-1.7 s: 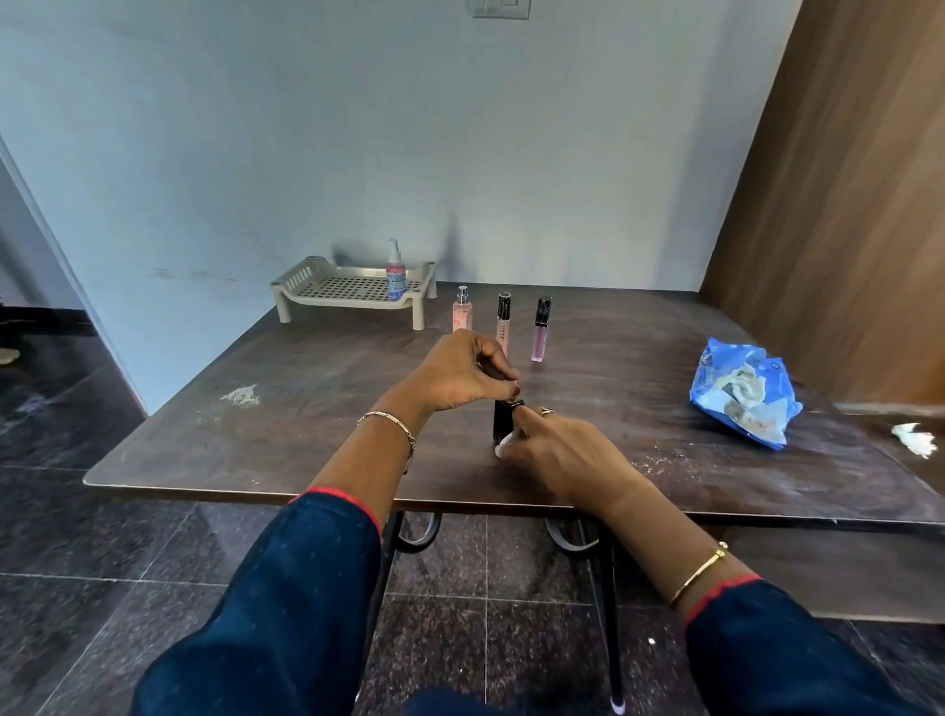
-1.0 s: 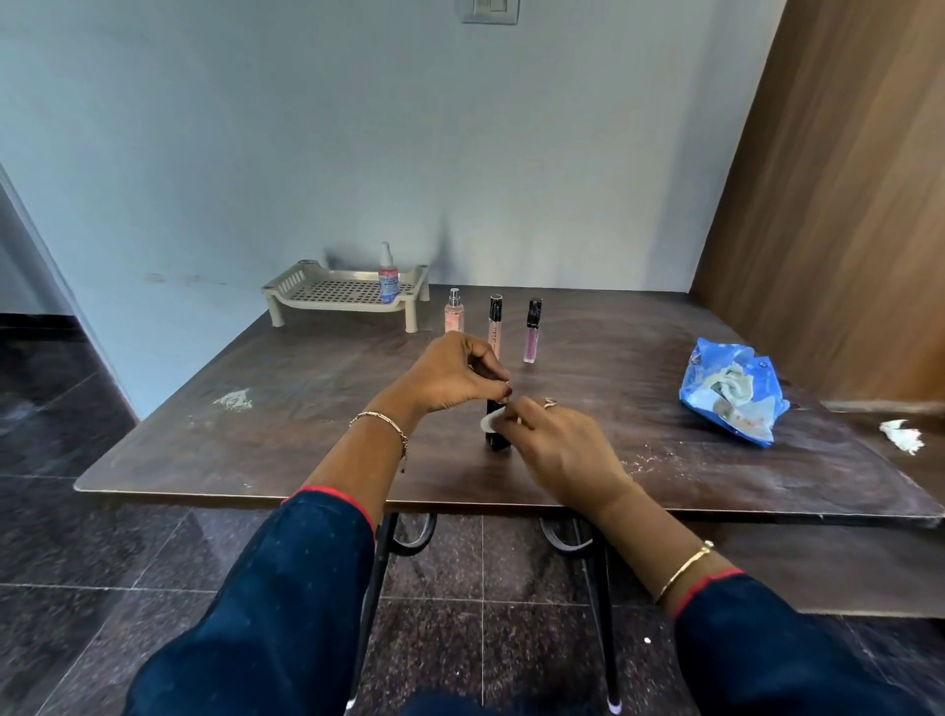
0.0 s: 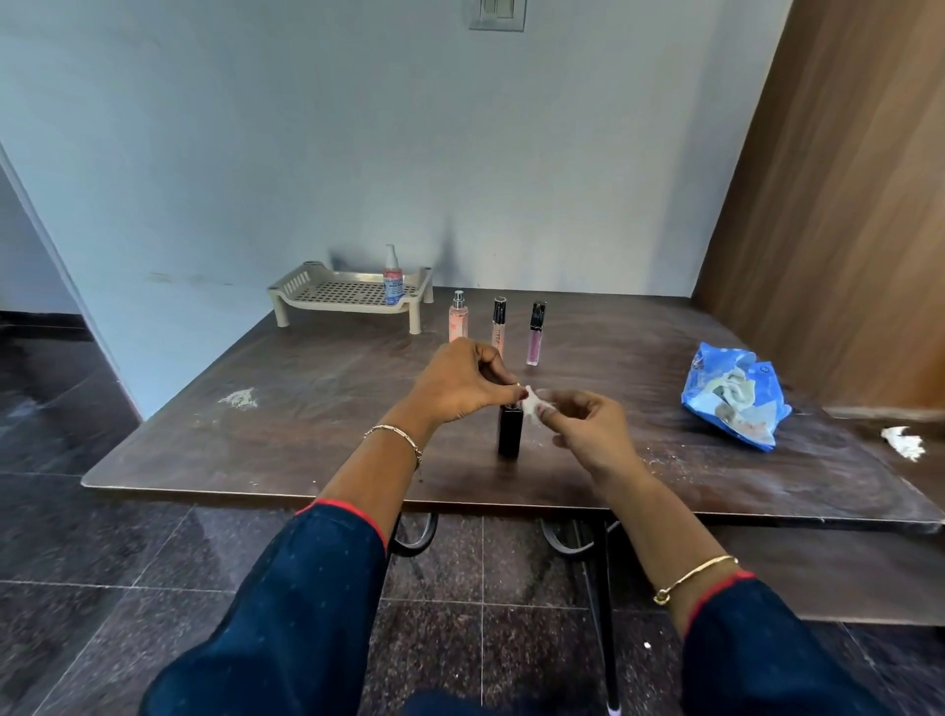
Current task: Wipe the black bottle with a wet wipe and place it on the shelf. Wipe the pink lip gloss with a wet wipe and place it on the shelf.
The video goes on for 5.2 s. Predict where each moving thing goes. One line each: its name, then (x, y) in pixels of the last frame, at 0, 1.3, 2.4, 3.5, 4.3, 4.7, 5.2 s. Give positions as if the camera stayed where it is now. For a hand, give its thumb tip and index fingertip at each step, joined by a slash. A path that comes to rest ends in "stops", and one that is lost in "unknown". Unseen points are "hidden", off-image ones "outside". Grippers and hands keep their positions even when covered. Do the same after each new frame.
black bottle with gold cap: (509, 428) (497, 426) (465, 392) (369, 282) stops
white wet wipe: (533, 403) (526, 406) (514, 430) stops
left hand: (523, 396)/(512, 390) (500, 399)/(506, 380) (463, 362)/(463, 351) (366, 254)/(364, 254) (374, 260)/(362, 252) (423, 229)/(412, 224) (535, 282)/(530, 284)
right hand: (536, 406)/(535, 398) (533, 406)/(525, 400) (543, 430)/(541, 407) (428, 367)/(421, 365) (435, 362)/(429, 362) (475, 380)/(468, 378) (494, 423)/(491, 402)

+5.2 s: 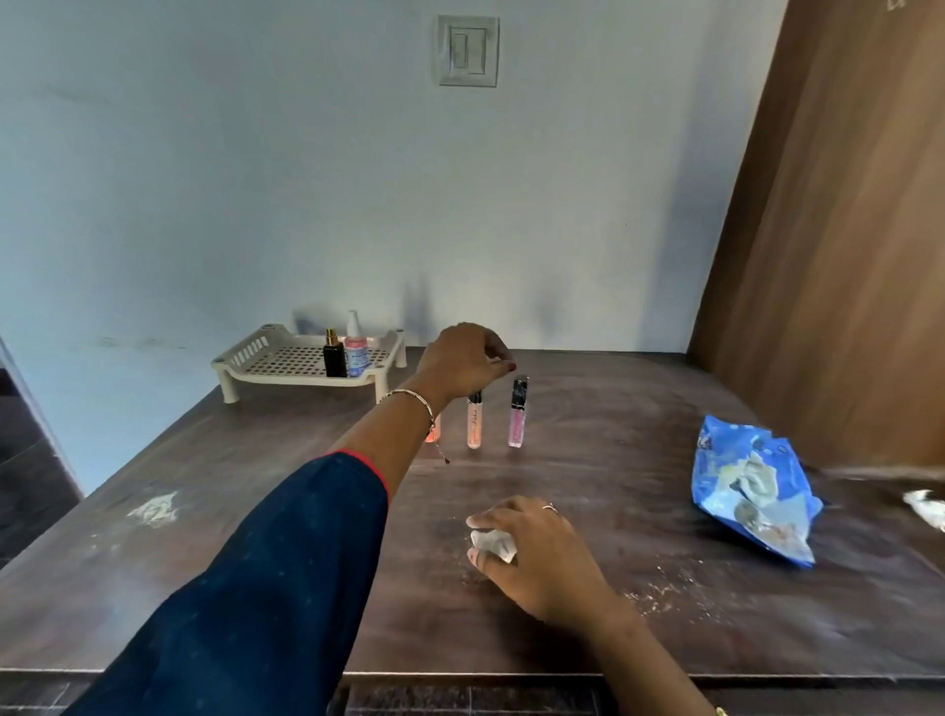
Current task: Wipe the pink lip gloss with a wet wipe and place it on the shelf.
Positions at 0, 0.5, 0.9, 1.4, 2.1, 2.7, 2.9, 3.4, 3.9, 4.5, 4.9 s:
white wet wipe: (495, 545) (500, 543) (529, 518) (564, 514) (536, 465) (483, 477) (484, 479) (490, 487) (480, 485) (492, 496) (537, 503)
pink lip gloss with black cap: (517, 412) (518, 416) (521, 422) (492, 498) (482, 530) (479, 536) (480, 533) (480, 533) (481, 531) (480, 525) (480, 522)
left hand: (515, 360)/(509, 360) (531, 376)/(520, 376) (533, 378)/(521, 381) (508, 439)/(495, 436) (498, 485)/(489, 471) (470, 502)/(481, 453) (468, 494)/(469, 442) (462, 498)/(481, 451) (444, 464)/(502, 467) (471, 462)/(492, 472) (467, 464)/(496, 465)
right hand: (467, 546)/(464, 513) (483, 540)/(476, 521) (511, 512)/(524, 508) (543, 518)/(556, 520) (553, 481)/(534, 460) (496, 486)/(484, 480) (492, 487)/(476, 468) (500, 494)/(476, 485) (503, 512)/(482, 497) (504, 520)/(494, 504) (541, 521)/(536, 489)

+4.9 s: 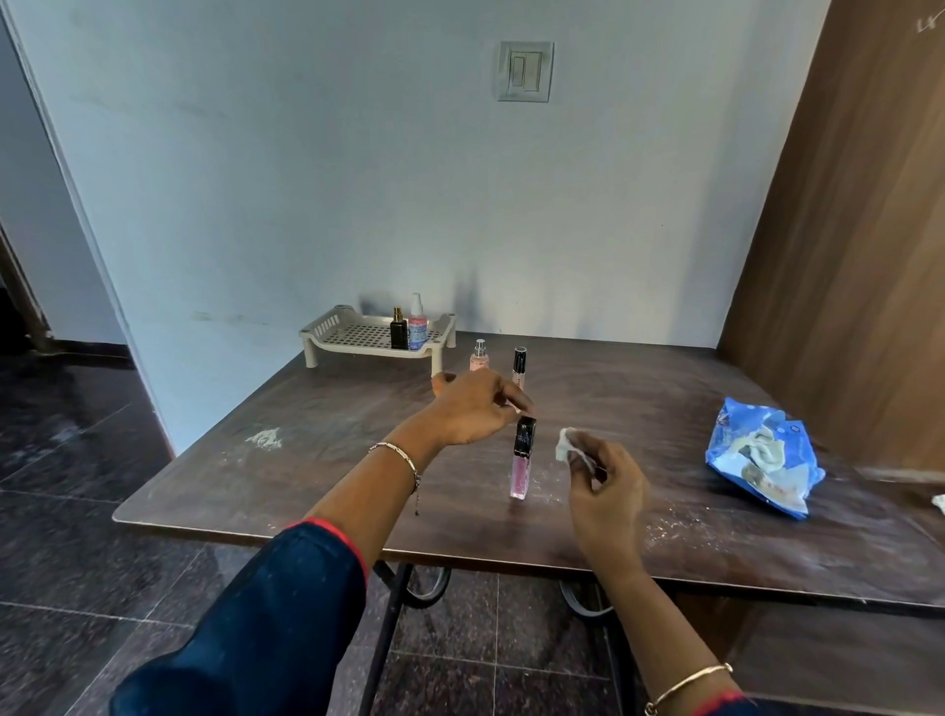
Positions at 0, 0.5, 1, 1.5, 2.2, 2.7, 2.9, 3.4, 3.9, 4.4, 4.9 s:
white wet wipe: (569, 446) (523, 425) (519, 428) (518, 450) (520, 448) (519, 448) (516, 470) (514, 461) (512, 459) (512, 456) (560, 460)
left hand: (515, 406)/(537, 410) (494, 407)/(529, 417) (494, 409)/(529, 415) (495, 414)/(531, 417) (497, 413)/(531, 414) (504, 417)/(530, 418) (498, 414)/(529, 417) (498, 413)/(529, 415) (517, 408)/(524, 424) (523, 407)/(519, 427) (517, 405)/(523, 418)
right hand: (571, 455)/(569, 428) (543, 441)/(522, 426) (541, 447)/(524, 428) (537, 466)/(525, 450) (545, 466)/(527, 453) (542, 465)/(522, 453) (541, 485)/(524, 475) (539, 474)/(521, 461) (537, 473)/(518, 458) (534, 473)/(517, 455) (579, 483)/(560, 457)

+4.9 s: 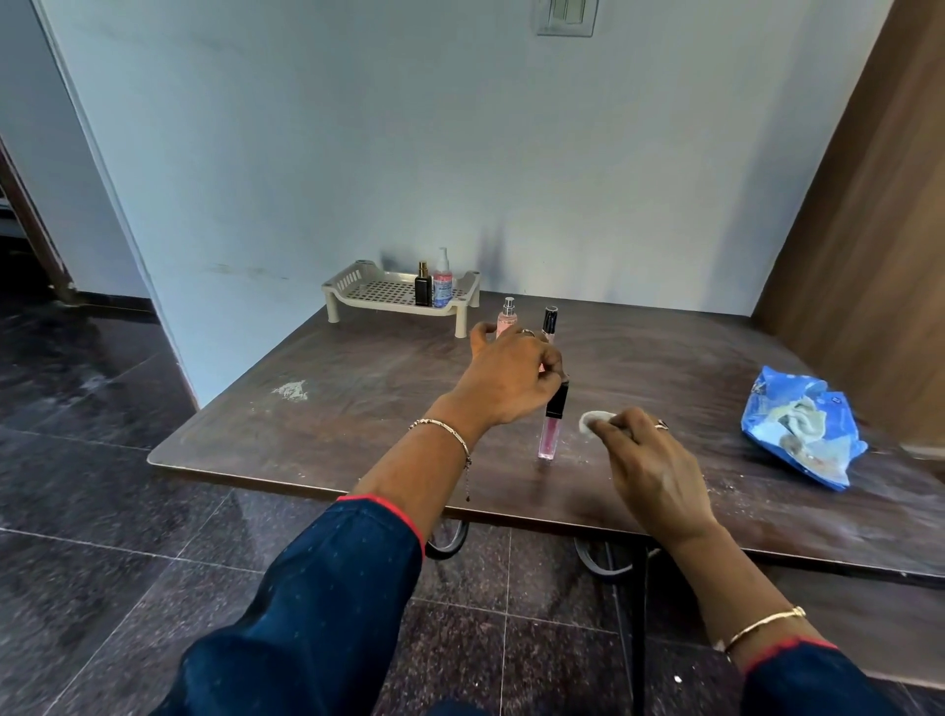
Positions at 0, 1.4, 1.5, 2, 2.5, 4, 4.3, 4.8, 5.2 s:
white wet wipe: (594, 422) (600, 411) (596, 412) (573, 395) (559, 411) (549, 407) (546, 396) (545, 415) (568, 433)
left hand: (554, 364)/(558, 378) (570, 376)/(565, 378) (569, 377)/(569, 375) (567, 381)/(574, 374) (556, 385)/(557, 377) (548, 389)/(552, 379) (554, 392)/(557, 383) (563, 392)/(566, 377) (563, 372)/(555, 368)
right hand: (613, 446)/(595, 419) (608, 415)/(611, 406) (608, 414)/(609, 407) (568, 396)/(576, 382) (557, 417)/(554, 411) (552, 421)/(546, 406) (554, 405)/(545, 392) (553, 428)/(543, 417) (572, 437)/(569, 429)

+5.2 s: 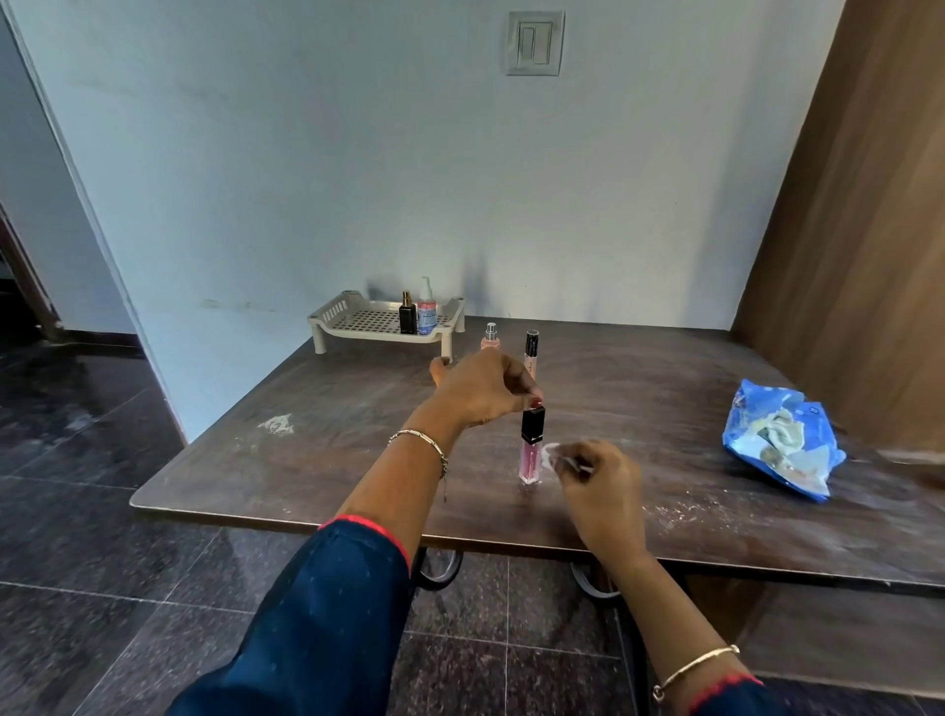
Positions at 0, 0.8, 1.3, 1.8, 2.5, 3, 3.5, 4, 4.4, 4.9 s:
white wet wipe: (551, 456) (546, 440) (549, 438) (550, 443) (539, 450) (533, 473) (556, 440) (530, 473) (527, 454) (526, 450)
right hand: (554, 460)/(551, 452) (547, 441)/(542, 432) (551, 443)/(543, 435) (556, 445)/(550, 437) (535, 448)/(536, 440) (530, 465)/(532, 464) (554, 436)/(557, 436) (531, 470)/(529, 469) (528, 453)/(524, 446) (529, 447)/(524, 439)

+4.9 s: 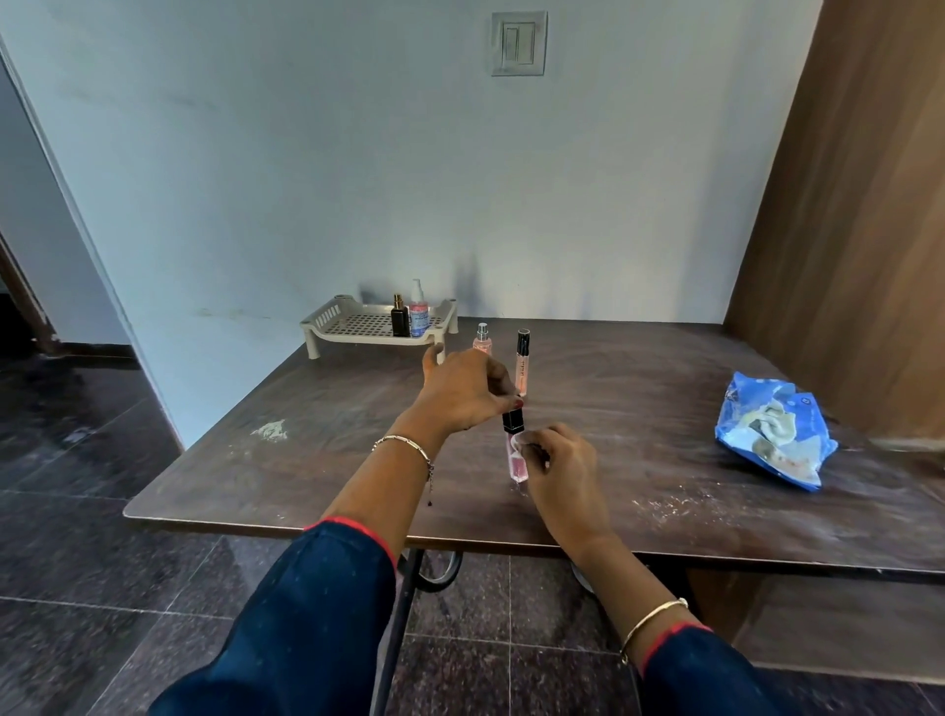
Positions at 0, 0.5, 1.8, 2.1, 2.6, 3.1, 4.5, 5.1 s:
white wet wipe: (518, 449) (523, 444) (525, 412) (519, 433) (526, 417) (522, 428) (525, 473) (532, 440)
right hand: (522, 446)/(517, 438) (525, 448)/(519, 445) (525, 424)/(519, 413) (523, 446)/(516, 433) (530, 428)/(524, 421) (527, 435)/(520, 431) (526, 470)/(522, 467) (535, 438)/(532, 439)

